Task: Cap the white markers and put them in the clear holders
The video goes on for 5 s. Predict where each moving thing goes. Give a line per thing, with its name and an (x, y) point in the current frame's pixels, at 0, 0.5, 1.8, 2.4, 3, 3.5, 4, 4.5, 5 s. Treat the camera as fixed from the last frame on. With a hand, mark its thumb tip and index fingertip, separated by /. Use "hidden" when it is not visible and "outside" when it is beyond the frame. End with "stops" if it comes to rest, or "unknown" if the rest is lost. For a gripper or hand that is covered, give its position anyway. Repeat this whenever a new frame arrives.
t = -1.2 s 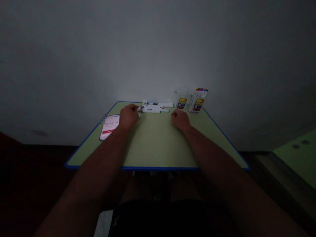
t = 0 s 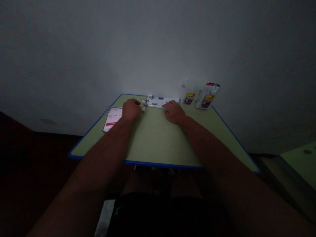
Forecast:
white marker with green end: (157, 106) (160, 109) (166, 116) (166, 116) (169, 111) (171, 109) stops
white marker cap with green tip: (144, 109) (144, 109) (144, 112) (146, 111) (149, 107) (152, 107) stops
left hand: (137, 108)/(141, 105) (141, 109)/(143, 105) (142, 115)/(146, 112) (146, 113)/(147, 111) (151, 111)/(151, 108) (153, 110)/(154, 107) stops
right hand: (166, 111)/(162, 107) (168, 113)/(164, 110) (173, 115)/(168, 114) (170, 119)/(170, 117) (174, 116)/(174, 115) (175, 115)/(174, 114) (174, 115)/(174, 114) stops

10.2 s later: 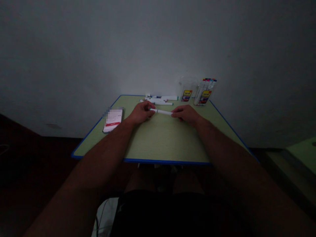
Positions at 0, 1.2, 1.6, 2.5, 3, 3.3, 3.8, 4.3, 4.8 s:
right hand: (171, 116)/(171, 114) (171, 111)/(172, 109) (169, 110)/(170, 106) (168, 111)/(169, 106) (171, 111)/(171, 106) (172, 111)/(172, 107) stops

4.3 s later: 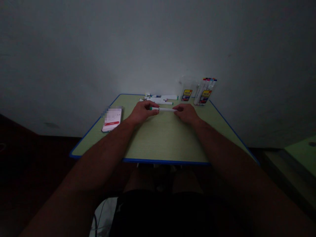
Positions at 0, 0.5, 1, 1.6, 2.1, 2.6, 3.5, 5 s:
left hand: (158, 112)/(158, 108) (154, 111)/(155, 107) (151, 112)/(153, 108) (152, 110)/(153, 107) (153, 111)/(153, 107) (154, 112)/(153, 109) (156, 112)/(154, 110) (157, 112)/(156, 110)
right hand: (175, 112)/(173, 109) (174, 111)/(173, 107) (168, 110)/(170, 105) (174, 108)/(172, 106) (174, 109)/(173, 106) (174, 109)/(174, 108) stops

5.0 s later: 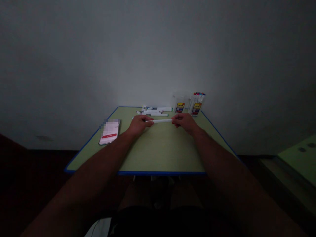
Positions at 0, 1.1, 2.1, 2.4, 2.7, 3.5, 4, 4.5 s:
white marker with green end: (162, 120) (158, 120) (155, 121) (156, 123) (158, 121) (167, 114) (204, 86) (210, 82)
white marker cap with green tip: (150, 122) (146, 118) (161, 119) (162, 121) (165, 119) (178, 108) (216, 77) (220, 72)
left hand: (154, 123)/(153, 122) (155, 123)/(154, 118) (156, 124)/(155, 121) (158, 126)/(158, 123) (157, 125)/(157, 122) (154, 123)/(157, 118) (156, 129)/(158, 125) (156, 130)/(158, 126)
right hand: (171, 121)/(172, 121) (167, 124)/(167, 123) (162, 124)/(162, 117) (162, 123)/(162, 120) (164, 121)/(165, 118) (178, 107)/(180, 105) (216, 74)/(221, 70) (222, 68)/(224, 64)

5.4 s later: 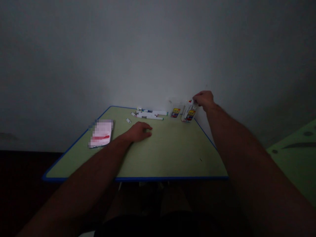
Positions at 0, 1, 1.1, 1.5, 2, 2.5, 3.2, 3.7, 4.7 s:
white marker with light green end: (153, 118) (153, 118) (153, 118) (153, 118) (153, 118) (153, 118) (153, 118) (156, 120) (157, 125)

